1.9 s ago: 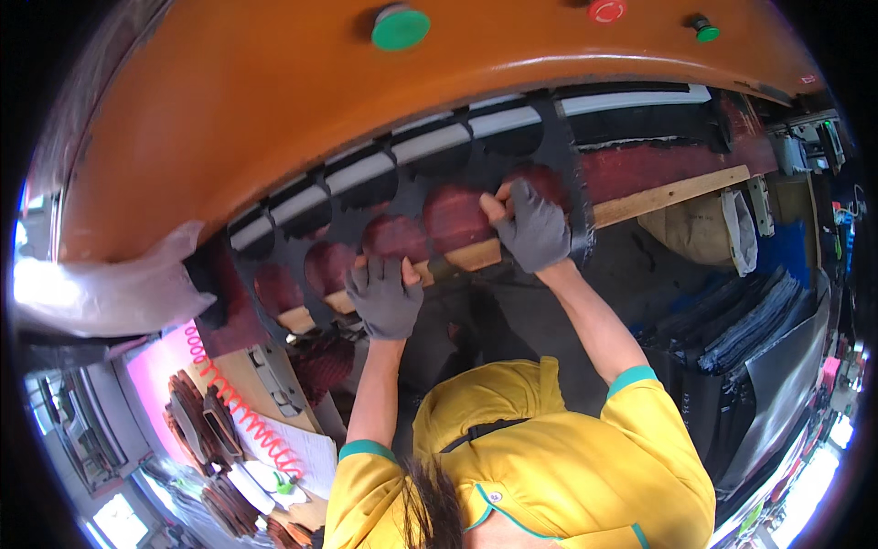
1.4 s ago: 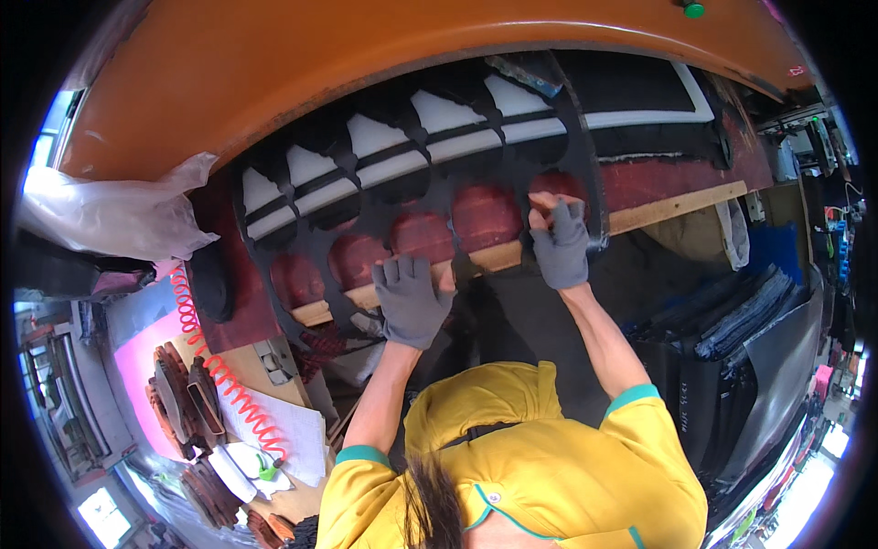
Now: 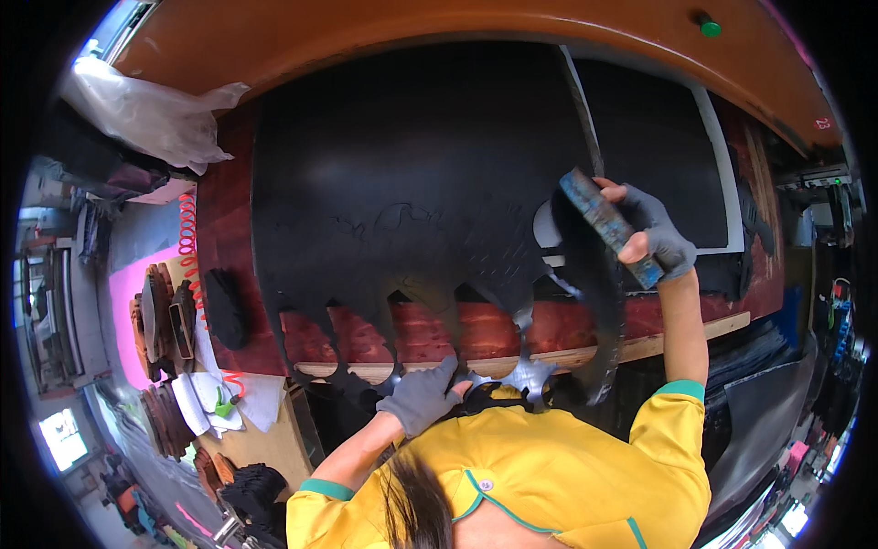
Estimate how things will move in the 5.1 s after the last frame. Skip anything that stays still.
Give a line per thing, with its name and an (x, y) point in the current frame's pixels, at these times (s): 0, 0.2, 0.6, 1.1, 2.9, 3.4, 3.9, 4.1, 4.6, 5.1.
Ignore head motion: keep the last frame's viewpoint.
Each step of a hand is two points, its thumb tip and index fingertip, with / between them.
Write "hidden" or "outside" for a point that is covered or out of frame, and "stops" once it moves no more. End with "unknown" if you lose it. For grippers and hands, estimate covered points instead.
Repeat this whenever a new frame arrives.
blue metal cutting die marked 240: (608, 226) (599, 178) (533, 128) stops
black sheet with cut-out holes: (418, 206) (419, 214) (402, 206) (400, 200) (398, 187) (428, 178) (429, 170) (426, 167) (423, 166) (409, 154)
bunch of black cut pieces: hidden hidden hidden hidden (542, 128) (532, 257) (566, 202) (581, 257) (624, 247) (594, 180)
left hand: (469, 386)/(449, 369) (467, 388)/(449, 373) (383, 347)/(362, 337) (325, 322)/(309, 306) (429, 354)/(423, 323) (501, 313)/(496, 285) (566, 329)/(556, 297) (575, 310)/(565, 290) (570, 311)/(569, 290) (573, 303)/(572, 283)
right hand: (627, 250)/(598, 200) (607, 210)/(588, 152) (522, 138)/(534, 82) (359, 309)/(335, 286) (463, 140)/(471, 120) (513, 285)/(498, 271) (596, 261)/(585, 249) (593, 289)/(580, 273) (618, 232)/(616, 211) (681, 177)/(658, 160)

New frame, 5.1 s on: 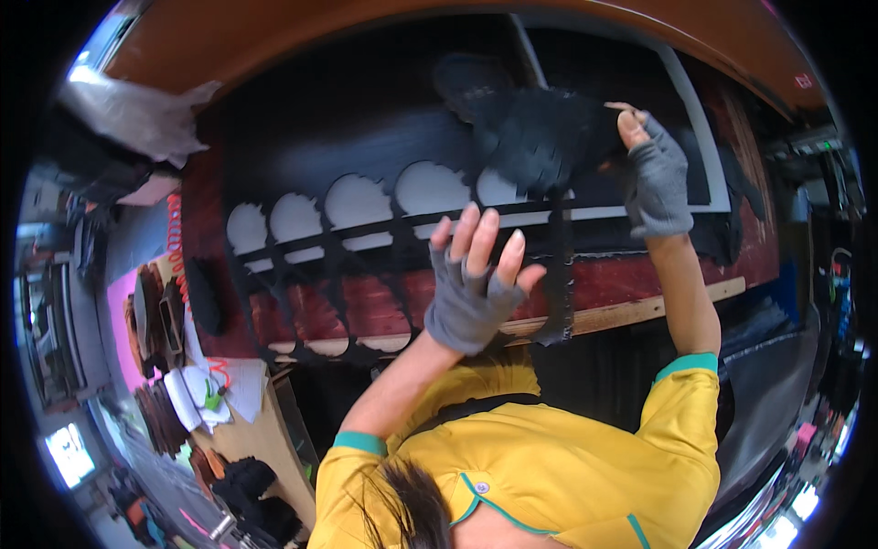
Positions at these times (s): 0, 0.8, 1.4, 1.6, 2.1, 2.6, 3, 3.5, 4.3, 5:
blue metal cutting die marked 240: (469, 82) (479, 86) (484, 85) (506, 79) (506, 103) (251, 182) (241, 191) (246, 156) (235, 87) (235, 87)
black sheet with cut-out holes: (384, 144) (384, 144) (384, 144) (384, 144) (367, 152) (353, 124) (333, 76) stops
red sliding press board with wooden handle: (418, 302) (418, 302) (418, 302) (418, 302) (418, 302) (418, 302) (418, 302) (418, 302) (347, 149) (355, 136)
bunch of black cut pieces: (542, 137) (337, 213) (222, 293) (214, 294) stops
left hand: (530, 265)/(516, 236) (309, 248)/(282, 242) (210, 310)/(185, 319) (231, 271)/(209, 258) (269, 249)/(263, 228) (267, 253)/(253, 233) (276, 254)/(261, 230) (272, 219)/(257, 196) (336, 206)/(324, 191) (340, 180)/(330, 180)
right hand: (629, 117)/(605, 107) (483, 105)/(470, 117) (479, 105)/(500, 81) (488, 95)/(538, 55) (513, 130)/(530, 63) (290, 192)/(251, 209) (290, 235)/(286, 174) (287, 204)/(289, 153) outside (369, 165)/(380, 154)

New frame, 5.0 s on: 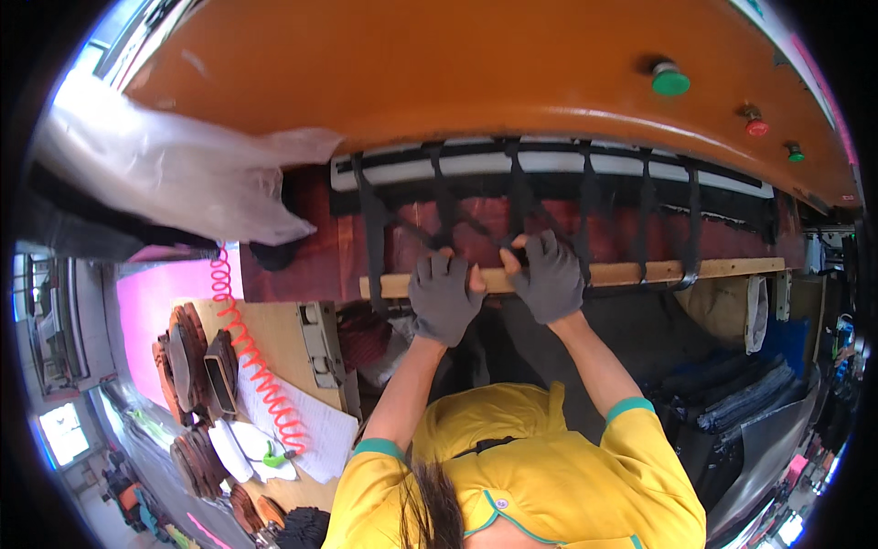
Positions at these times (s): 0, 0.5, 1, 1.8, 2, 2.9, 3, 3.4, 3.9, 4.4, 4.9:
blue metal cutting die marked 240: (387, 153) (387, 153) (379, 242) (473, 253) (473, 215) hidden hidden hidden (463, 159) (482, 224) (555, 243)
red sliding press board with wooden handle: (521, 240) (498, 298) (489, 388) (489, 388) (493, 364) (533, 230) (536, 227) (537, 225) (518, 313) (522, 388) (522, 388)
left hand: (477, 271)/(461, 267) (432, 304)/(423, 298) (373, 298)/(355, 279) (442, 307)/(429, 284) (436, 279)/(424, 254) (493, 267)/(483, 260) (493, 268)/(483, 263) (494, 263)/(485, 257) (453, 289)/(446, 275) (423, 299)/(410, 275) (425, 302)/(415, 279)
right hand: (510, 257)/(524, 247) (491, 311)/(504, 294) (396, 284)/(392, 196) (486, 307)/(519, 249) (483, 273)/(513, 214) (533, 260)/(556, 221) (529, 275)/(539, 256) (528, 253)/(544, 255) (519, 301)/(539, 276) (487, 294)/(497, 191) (548, 296)/(587, 235)

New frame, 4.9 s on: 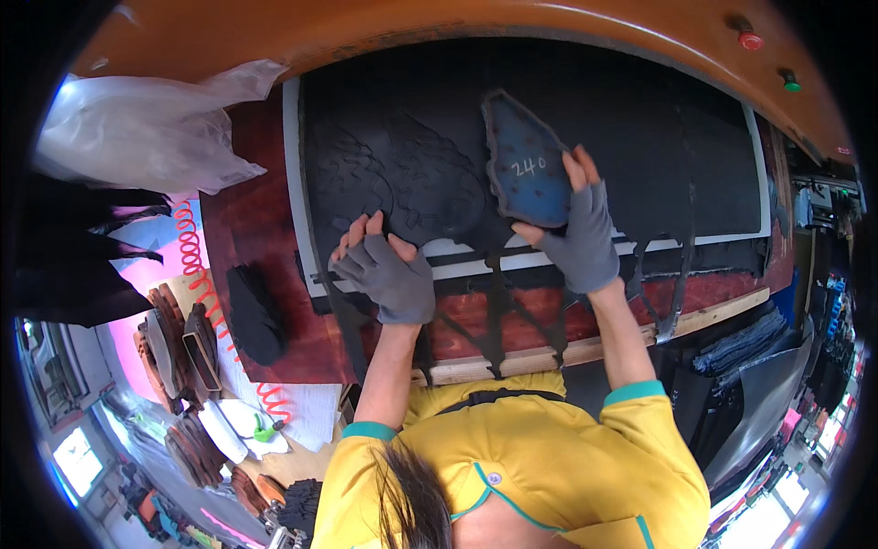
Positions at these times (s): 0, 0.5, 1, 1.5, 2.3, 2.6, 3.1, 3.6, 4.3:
blue metal cutting die marked 240: (525, 165) (512, 111) hidden hidden (508, 77) (502, 121) (598, 166) (591, 132) hidden
red sliding press board with wooden handle: (501, 327) (518, 272) (535, 177) (535, 153) (558, 223) (572, 285) (572, 285) (572, 285) (588, 166)
left hand: (390, 239)/(378, 214) (382, 184)/(370, 162) (486, 217)/(474, 191) (474, 196)/(450, 177) (461, 211)/(447, 191) (467, 193)/(448, 163) (470, 233)/(454, 205) (467, 203)/(453, 173) (632, 30)/outside
right hand: (523, 222)/(559, 151) (510, 173)/(554, 111) unknown

